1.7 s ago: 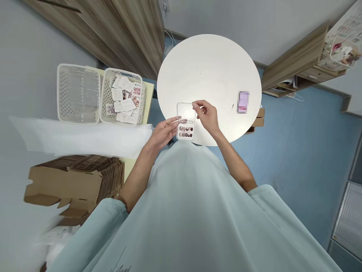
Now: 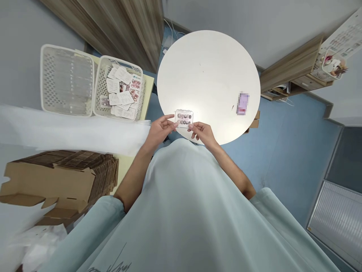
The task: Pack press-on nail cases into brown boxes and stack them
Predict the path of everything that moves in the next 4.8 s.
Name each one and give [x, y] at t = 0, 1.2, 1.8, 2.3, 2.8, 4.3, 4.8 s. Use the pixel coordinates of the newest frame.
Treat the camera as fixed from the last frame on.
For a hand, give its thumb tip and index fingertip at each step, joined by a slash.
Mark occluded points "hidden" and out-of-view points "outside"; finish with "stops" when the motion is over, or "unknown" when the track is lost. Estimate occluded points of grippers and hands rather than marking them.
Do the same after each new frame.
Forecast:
clear plastic press-on nail case: [184, 119] [174, 117] stops
white foam wrapping sheet: hidden hidden [38, 132] [62, 132] [35, 133] [207, 103] [201, 96]
left hand: [179, 123]/[175, 116] [170, 122]/[170, 118] [114, 141]/[116, 136] [92, 155]/[96, 150] [89, 151]/[91, 145] [202, 103]/[196, 91] [198, 120]/[188, 113]
right hand: [187, 124]/[189, 129] [179, 122]/[178, 123] [125, 136]/[125, 133] [116, 137]/[118, 136] [104, 140]/[109, 141] [216, 123]/[215, 125] [205, 118]/[205, 120]

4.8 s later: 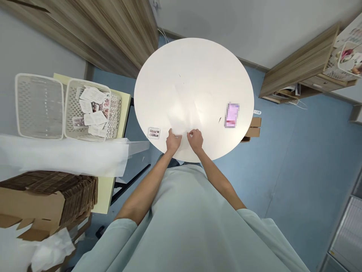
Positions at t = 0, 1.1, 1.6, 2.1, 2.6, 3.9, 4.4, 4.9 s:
clear plastic press-on nail case: [154, 133] [154, 134] [174, 135] [179, 137] hidden hidden hidden hidden
left hand: [180, 136]/[171, 128] [160, 139]/[158, 130] [173, 141]/[176, 130] [179, 143]/[182, 133] [170, 136]/[171, 136] [177, 141]/[179, 133] [176, 149]/[182, 137] [176, 143]/[179, 136]
right hand: [189, 133]/[189, 135] [200, 139]/[202, 139] [199, 143]/[200, 144] [191, 144]/[190, 145] [172, 144]/[172, 145] [182, 139]/[183, 140] [182, 140]/[184, 140] [185, 142]/[181, 135]

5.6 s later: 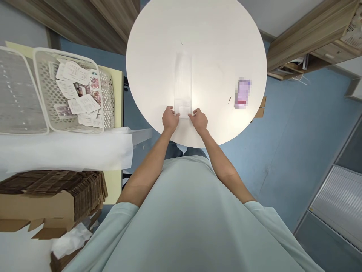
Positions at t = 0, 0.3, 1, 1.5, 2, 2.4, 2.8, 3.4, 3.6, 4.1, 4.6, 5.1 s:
white foam wrapping sheet: [183, 89] [183, 88] [182, 101] [182, 97] [182, 94] [182, 105] [184, 115] [183, 111] [183, 111] [183, 122] [182, 121] [181, 117]
left hand: [178, 114]/[174, 107] [182, 113]/[186, 104] [183, 128]/[181, 118] [179, 115]/[177, 119] [180, 112]/[183, 103] [182, 126]/[183, 114] [180, 134]/[183, 124] [180, 119]/[176, 116] [180, 118]/[180, 108] [181, 135]/[183, 125] [182, 124]/[179, 121] [183, 123]/[173, 116]
right hand: [190, 114]/[192, 113] [190, 112]/[185, 108] [189, 127]/[187, 119] [188, 113]/[189, 116] [186, 109]/[182, 103] [187, 125]/[183, 115] [184, 135]/[183, 127] [188, 115]/[188, 109] [188, 115]/[183, 111] [185, 135]/[183, 126] [186, 120]/[186, 117] [188, 120]/[186, 117]

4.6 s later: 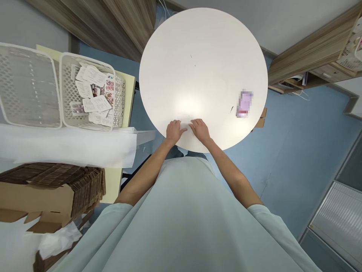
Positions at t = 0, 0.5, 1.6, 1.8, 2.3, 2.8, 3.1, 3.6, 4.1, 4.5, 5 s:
white foam wrapping sheet: [186, 125] [184, 122] [164, 119] stops
brown cardboard mailer box: [34, 204] [34, 204] [34, 204] [34, 204] [34, 204] [38, 202] [26, 208] [33, 201] outside outside [173, 117]
left hand: [185, 129]/[182, 125] [186, 128]/[177, 120] [158, 124]/[162, 118] [151, 139]/[151, 129] [105, 187]/[100, 177] [78, 202]/[76, 199] [67, 202]/[79, 196] [69, 204]/[80, 199] outside outside [165, 144]/[180, 141]
right hand: [190, 125]/[189, 122] [191, 125]/[190, 122] [168, 127]/[169, 126] [168, 138]/[169, 135] [146, 162]/[147, 155] [85, 203]/[84, 196] [77, 212]/[69, 206] [92, 202]/[94, 196] [62, 212]/[63, 204] outside/[37, 248] [204, 142]/[204, 143]

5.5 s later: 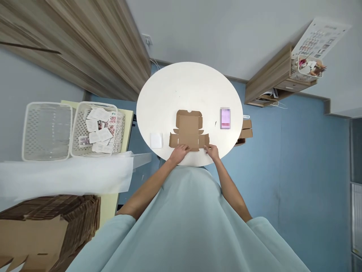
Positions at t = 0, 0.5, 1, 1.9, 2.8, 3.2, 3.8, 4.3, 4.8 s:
left hand: [185, 151]/[191, 151] [178, 151]/[182, 149] [176, 152]/[171, 136] [168, 147]/[168, 147] [176, 144]/[177, 145] unknown
right hand: [204, 145]/[205, 149] [192, 136]/[197, 124] [190, 154]/[193, 133] [190, 154]/[191, 133] [190, 155]/[192, 133] [191, 153]/[193, 134] [202, 145]/[202, 146] stops

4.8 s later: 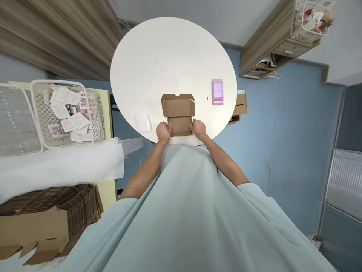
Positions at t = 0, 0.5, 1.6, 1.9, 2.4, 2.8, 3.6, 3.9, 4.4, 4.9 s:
white foam wrapping sheet: [143, 122] [143, 123] [178, 131] [183, 126] [183, 124] [182, 121] [182, 121] [182, 121] hidden hidden
left hand: [169, 128]/[170, 127] [144, 125]/[134, 123] [175, 131]/[174, 125] [176, 126]/[171, 119] [177, 127]/[175, 120] [167, 120]/[163, 114] [169, 107]/[162, 93] [170, 113]/[167, 102] [178, 134]/[174, 121] [176, 130]/[174, 119]
right hand: [192, 124]/[192, 126] [197, 123]/[199, 128] [181, 131]/[180, 126] [184, 126]/[189, 127] [186, 124]/[187, 125] [189, 113]/[190, 114] [186, 100]/[191, 92] [191, 108]/[192, 100] [194, 129]/[193, 119] [195, 128]/[193, 118]

